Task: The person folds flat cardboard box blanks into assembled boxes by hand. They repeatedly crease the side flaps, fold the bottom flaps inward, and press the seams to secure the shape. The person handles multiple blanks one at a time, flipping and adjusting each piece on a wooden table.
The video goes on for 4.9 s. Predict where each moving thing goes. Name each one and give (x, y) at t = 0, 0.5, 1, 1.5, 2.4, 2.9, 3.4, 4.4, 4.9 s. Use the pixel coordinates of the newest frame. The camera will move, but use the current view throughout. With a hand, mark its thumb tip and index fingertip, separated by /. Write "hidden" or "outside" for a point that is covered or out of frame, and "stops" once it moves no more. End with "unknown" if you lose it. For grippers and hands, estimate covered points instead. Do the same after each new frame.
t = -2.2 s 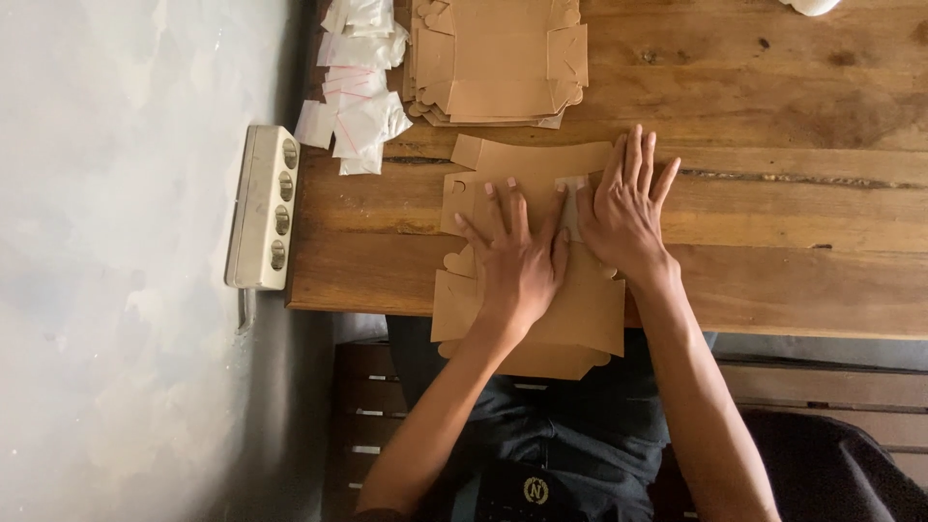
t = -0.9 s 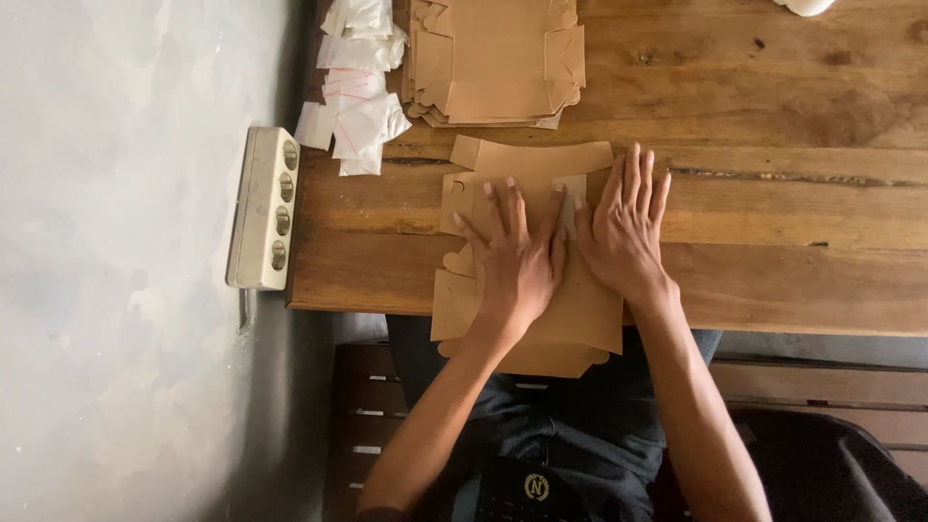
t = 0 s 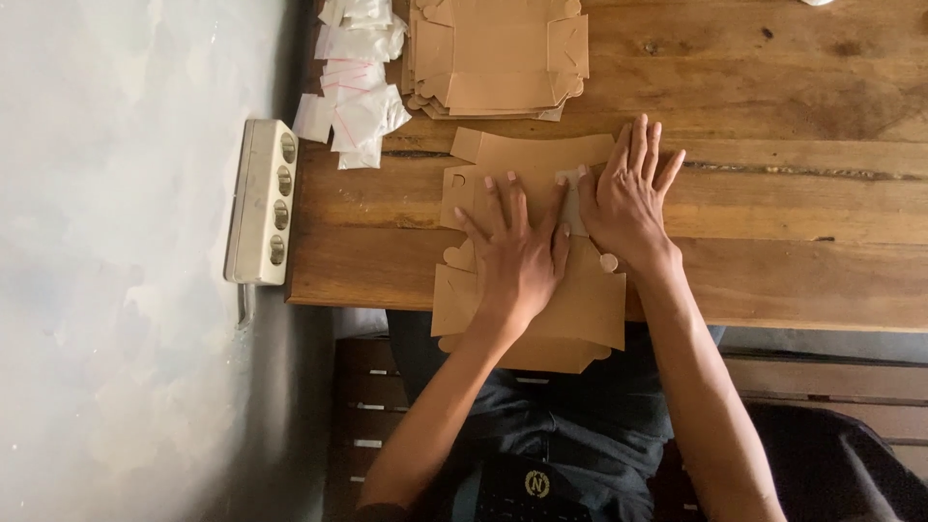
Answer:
left hand: (563, 229)/(559, 181) (545, 230)/(521, 180) (494, 241)/(484, 213) (475, 236)/(481, 211) (481, 172)/(443, 125) (481, 239)/(439, 185) (480, 186)/(436, 139) (477, 223)/(427, 175) (478, 181)/(432, 131)
right hand: (588, 177)/(635, 127) (581, 226)/(621, 161) (542, 256)/(541, 168) (543, 262)/(504, 198) (542, 254)/(495, 187) (535, 257)/(495, 188) (537, 251)/(496, 187) stops

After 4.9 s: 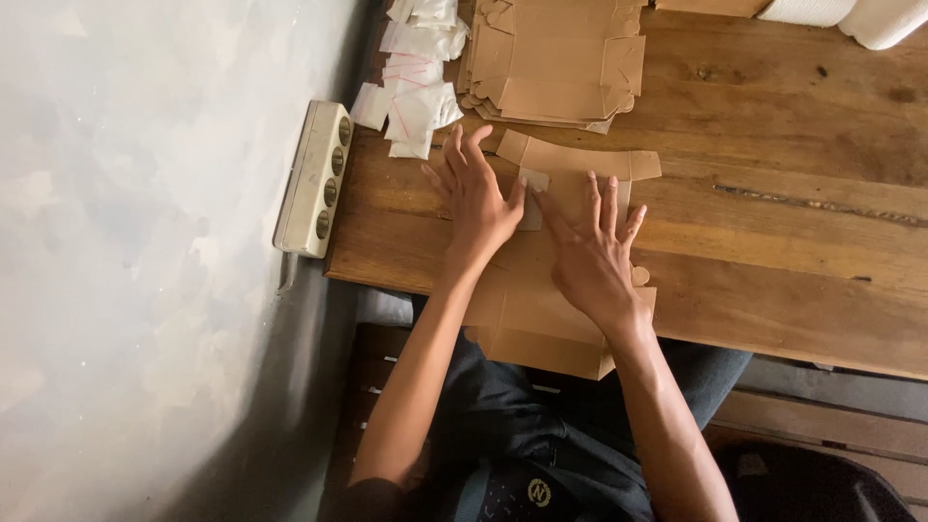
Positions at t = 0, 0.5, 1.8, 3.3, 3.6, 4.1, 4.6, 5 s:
left hand: (521, 181)/(484, 128) (522, 185)/(482, 132) (523, 169)/(487, 116) (521, 174)/(487, 122) (519, 197)/(486, 148) (517, 221)/(482, 171) (524, 170)/(489, 119) (518, 206)/(486, 157)

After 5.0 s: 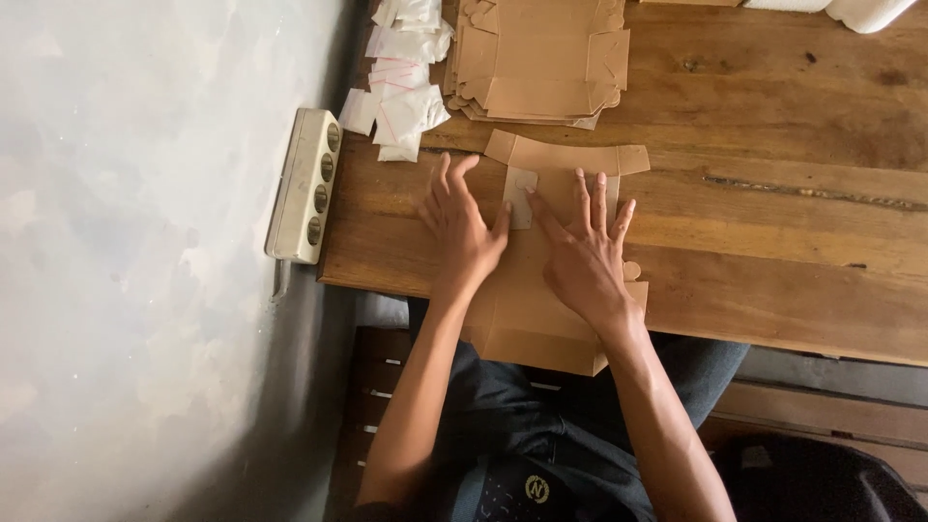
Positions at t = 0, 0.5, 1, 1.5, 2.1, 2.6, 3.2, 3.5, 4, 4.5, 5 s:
brown cardboard box blank: (551, 252) (550, 254) (554, 253) (583, 129) (559, 223) (557, 223) (554, 239) stops
left hand: (508, 204)/(473, 157) (507, 215)/(465, 169) (511, 215)/(498, 196) (479, 128)/(482, 114) (448, 251)/(482, 252) (589, 280)/(573, 203) (588, 300)/(587, 228) (587, 303)/(588, 235) (589, 304)/(587, 237) (591, 305)/(592, 242) (590, 305)/(595, 237)
right hand: (564, 261)/(529, 190) (576, 249)/(586, 171) (603, 212)/(625, 182) (734, 141)/(759, 83) (667, 289)/(649, 293) (649, 250)/(649, 222) (613, 259)/(606, 235) (611, 249)/(657, 198) (602, 220)/(657, 169) (617, 245)/(652, 175) (605, 235)/(653, 173)

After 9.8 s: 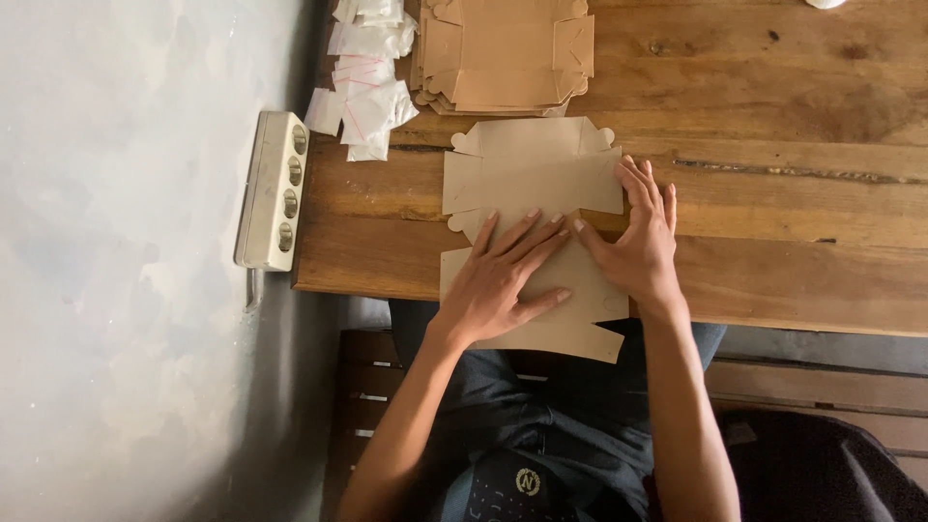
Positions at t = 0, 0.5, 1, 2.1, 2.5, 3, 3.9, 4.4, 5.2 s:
left hand: (570, 298)/(564, 229) (570, 300)/(564, 231) (569, 299)/(565, 231) (475, 255)/(438, 222) (476, 255)/(469, 232) (477, 262)/(475, 245) (468, 240)/(454, 178) (481, 208)/(459, 154) (476, 233)/(450, 180)
right hand: (577, 223)/(618, 164) (580, 220)/(621, 165) (581, 233)/(621, 164) (581, 235)/(613, 165) (558, 233)/(552, 174) (547, 249)/(491, 213) (542, 251)/(485, 227) stops

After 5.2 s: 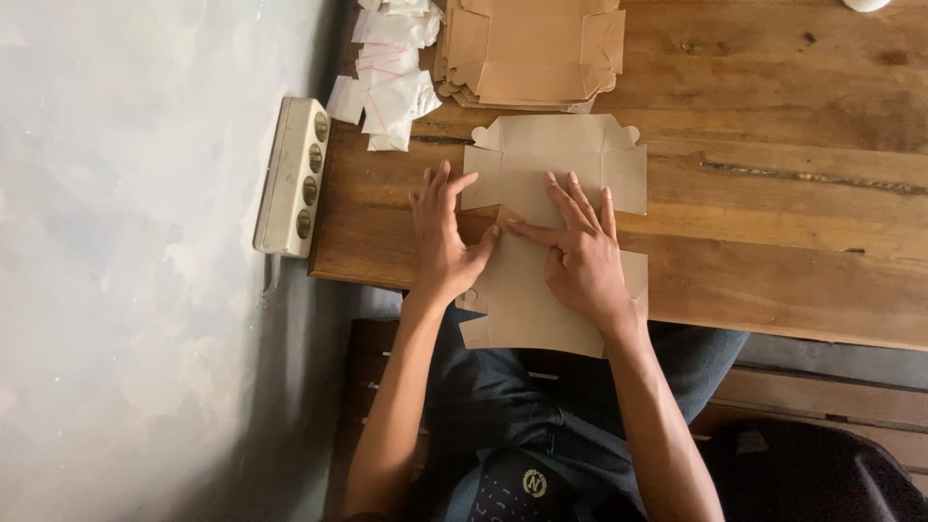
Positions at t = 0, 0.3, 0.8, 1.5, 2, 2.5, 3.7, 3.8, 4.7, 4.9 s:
brown cardboard box blank: (552, 235) (552, 236) (552, 235) (551, 236) (553, 236) (552, 235) (552, 237) (551, 237) (564, 255) (554, 269)
left hand: (496, 229)/(472, 174) (502, 214)/(474, 160) (498, 229)/(474, 173) (504, 211)/(472, 158) (496, 232)/(466, 176) (501, 223)/(470, 170) (504, 222)/(478, 176) (505, 215)/(492, 176) (492, 247)/(494, 231) (488, 241)/(489, 226)
right hand: (566, 250)/(511, 224) (567, 250)/(509, 221) (566, 248)/(510, 223) (569, 249)/(514, 228) (569, 249)/(516, 230) (570, 249)/(516, 229) (647, 225)/(620, 182) (637, 243)/(606, 201) (642, 241)/(622, 227) (655, 261)/(627, 245)

